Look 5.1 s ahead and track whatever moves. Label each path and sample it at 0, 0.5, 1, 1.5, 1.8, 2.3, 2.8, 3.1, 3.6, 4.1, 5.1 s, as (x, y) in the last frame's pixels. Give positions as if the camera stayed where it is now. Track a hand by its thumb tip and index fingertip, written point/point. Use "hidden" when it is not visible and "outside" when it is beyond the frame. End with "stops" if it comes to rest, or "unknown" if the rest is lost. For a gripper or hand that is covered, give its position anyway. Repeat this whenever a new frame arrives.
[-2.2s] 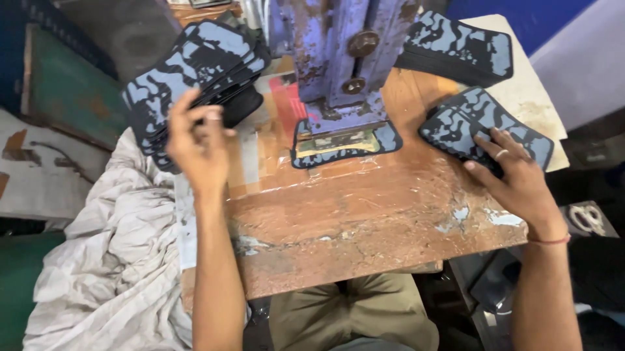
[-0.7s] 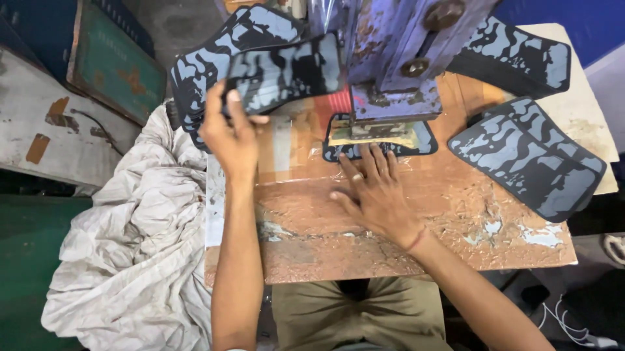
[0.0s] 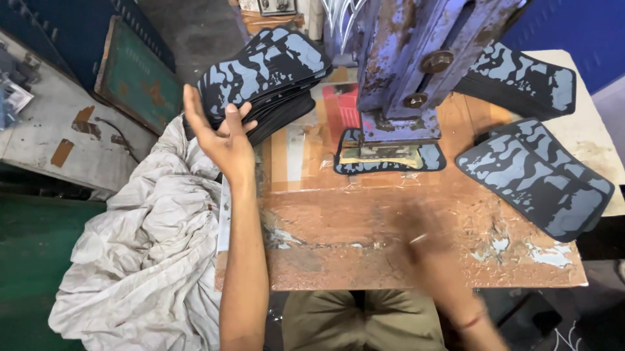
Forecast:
black and blue camouflage panel: (390, 154) (390, 154) (393, 150) (339, 140) (322, 115) (293, 84) (288, 83) (274, 71) (261, 68) stops
black and blue camouflage panel: (529, 187) (475, 208) (409, 214) (401, 212) (391, 154) (391, 154) (391, 154) (391, 154) (391, 154) (397, 151) (277, 208)
black and blue camouflage panel: hidden (548, 167) (548, 167) (548, 167) (548, 167) (548, 167) (548, 167) (544, 165) (429, 215) (427, 216) (422, 230)
left hand: (228, 107)/(185, 87) (296, 122)/(289, 101) (344, 167)/(329, 135) (307, 150)/(310, 135) (284, 123)/(284, 112) (244, 104)/(246, 93) (236, 105)/(239, 96) (225, 103)/(221, 89) (258, 106)/(239, 86) (352, 168)/(338, 164) (373, 214)/(365, 180)
right hand: (386, 254)/(390, 219) (460, 230)/(459, 208) (382, 240)/(393, 209) (360, 279)/(367, 231) (346, 204)/(355, 163) (360, 242)/(366, 203) (410, 234)/(423, 199) (527, 189)/(555, 171) (408, 241)/(420, 225) (407, 238)/(417, 226) (433, 185)/(430, 174)

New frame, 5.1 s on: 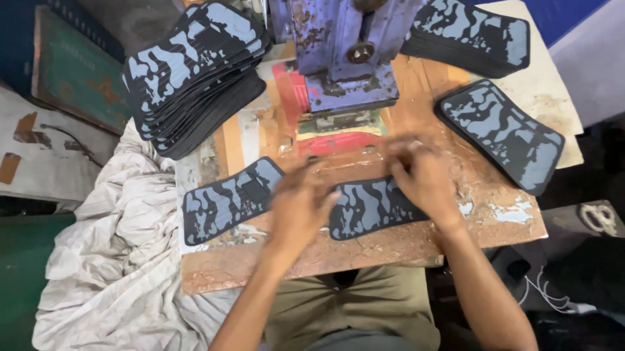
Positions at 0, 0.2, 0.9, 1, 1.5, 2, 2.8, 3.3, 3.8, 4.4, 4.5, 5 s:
black and blue camouflage panel: (234, 201) (234, 201) (234, 201) (234, 201) (234, 201) (241, 195) (192, 51) (166, 72) stops
black and blue camouflage panel: (381, 207) (381, 207) (381, 207) (381, 207) (381, 207) (381, 207) (387, 209) (366, 182) (350, 133) stops
left hand: (338, 196)/(326, 162) (371, 163)/(365, 143) (370, 161)/(366, 149) (370, 161)/(368, 149) (373, 164)/(371, 151) (273, 179)/(255, 149) (226, 109)/(191, 17) (218, 113)/(181, 28) (248, 116)/(237, 93) (267, 155)/(253, 134) (249, 164)/(230, 150) (254, 129)/(246, 125)
right hand: (395, 160)/(391, 149) (385, 152)/(382, 143) (383, 152)/(378, 147) (384, 153)/(379, 148) (391, 167)/(379, 151) (403, 176)/(398, 156) (378, 223)/(381, 195) (328, 250)/(334, 201) (308, 191)/(313, 151) (355, 236)/(352, 199) (360, 241)/(358, 205) (361, 241)/(362, 209)

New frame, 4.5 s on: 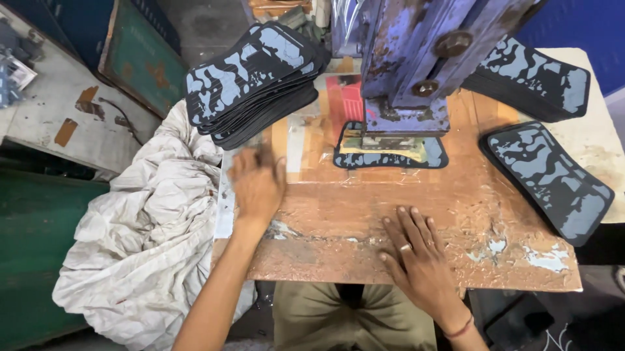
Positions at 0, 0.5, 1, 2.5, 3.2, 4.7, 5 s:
black and blue camouflage panel: (391, 149) (391, 149) (391, 149) (390, 150) (307, 73) (250, 62) (250, 62)
black and blue camouflage panel: (550, 180) (550, 180) (550, 180) (550, 180) (550, 180) (413, 206) (410, 206)
left hand: (284, 161)/(268, 144) (294, 128)/(286, 123) (192, 156)/(203, 167) (346, 164)/(346, 151) (257, 86)/(257, 72) (339, 154)/(328, 123) (348, 158)/(340, 129)
right hand: (384, 255)/(388, 219) (385, 255)/(391, 223) (386, 254)/(391, 222) (352, 271)/(366, 226) (343, 195)/(355, 158) (387, 231)/(398, 215) (384, 231)/(394, 212)

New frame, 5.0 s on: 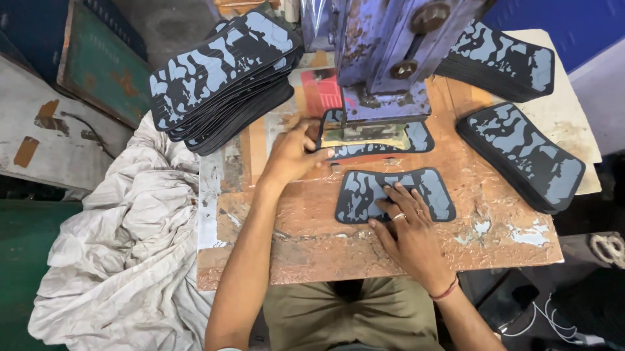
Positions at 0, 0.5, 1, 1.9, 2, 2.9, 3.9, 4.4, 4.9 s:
black and blue camouflage panel: (394, 196) (379, 159) (375, 142) (375, 143) (375, 143) (371, 150) (260, 66) (248, 62) (225, 65)
black and blue camouflage panel: (524, 152) (524, 152) (524, 152) (520, 149) (532, 147) (382, 209) (371, 142) stops
left hand: (331, 155)/(321, 127) (265, 109)/(266, 99) (188, 98)/(174, 84) (231, 95)/(217, 76) (246, 95)/(235, 76) (328, 163)/(328, 148) (200, 94)/(194, 79) (190, 96)/(179, 81) (203, 107)/(165, 92)
right hand: (373, 223)/(380, 203) (337, 222)/(345, 175) (334, 204)/(342, 164) (497, 171)/(516, 144) (511, 171)/(517, 156) (335, 270)/(350, 221) (352, 242)/(355, 202) (393, 231)/(396, 195) (505, 169)/(507, 160)

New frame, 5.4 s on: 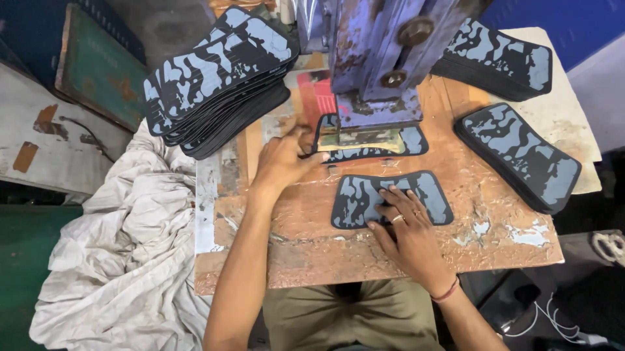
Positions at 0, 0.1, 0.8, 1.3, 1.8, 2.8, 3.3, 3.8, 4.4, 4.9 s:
black and blue camouflage panel: (371, 140) (373, 138) (291, 110) (272, 88) (241, 68) (213, 67) stops
black and blue camouflage panel: (392, 200) (390, 200) (366, 140) (364, 142) (364, 142) (364, 142) (373, 140) (278, 182) (279, 180) (267, 180)
black and blue camouflage panel: (521, 153) (521, 153) (521, 153) (521, 153) (521, 153) (400, 209) (400, 209) (397, 203) stops
left hand: (326, 158)/(310, 131) (330, 156)/(316, 129) (249, 112)/(253, 98) (224, 101)/(224, 85) (183, 101)/(176, 85) (290, 132)/(273, 103) (328, 158)/(322, 141) (231, 208)/(236, 196) (234, 202)/(236, 188) (218, 206)/(222, 194)
right hand: (371, 225)/(379, 209) (370, 226)/(377, 210) (326, 195)/(331, 153) (342, 239)/(346, 196) (355, 250)/(359, 215) (378, 236)/(386, 215) (380, 233)/(385, 215) (499, 265)/(498, 266) (464, 250)/(449, 244) (484, 261)/(474, 260)

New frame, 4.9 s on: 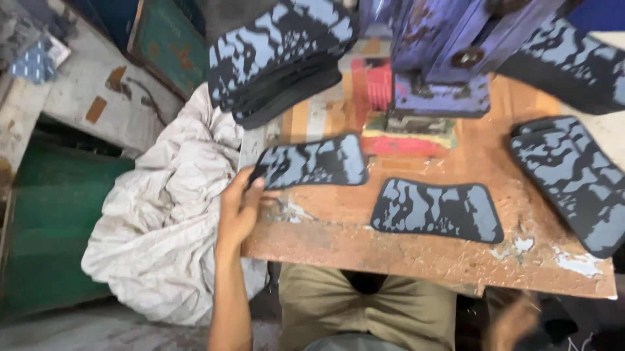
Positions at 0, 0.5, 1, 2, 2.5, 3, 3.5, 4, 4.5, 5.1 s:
black and blue camouflage panel: (311, 163) (284, 31) (282, 36) (282, 36) (282, 36) (282, 36) (282, 36) (282, 36) hidden hidden
black and blue camouflage panel: (436, 211) (439, 211) (419, 136) (425, 144) (425, 144) (425, 141) (408, 157) (350, 94) (285, 28) (290, 29)
black and blue camouflage panel: (576, 185) (576, 185) (576, 185) (576, 185) (470, 227) (448, 214) outside (596, 179) stops
black and blue camouflage panel: hidden hidden hidden hidden hidden hidden (446, 222) (443, 218) (420, 142) (425, 142)
left hand: (261, 180)/(266, 169) (225, 61)/(203, 34) (343, 114)/(343, 103) (325, 102)/(321, 95) (333, 108)/(329, 98) (367, 153)/(355, 135) (357, 165)/(362, 146) (318, 99)/(318, 89) (243, 43)/(223, 20) (313, 80)/(304, 67)
right hand: (525, 293)/(514, 289) (392, 254)/(416, 218) (364, 184)/(378, 141) (440, 239)/(454, 210) (440, 245)/(451, 211) (432, 246)/(430, 221) outside (374, 270)/(399, 225) (357, 190)/(375, 152) (397, 254)/(409, 220)

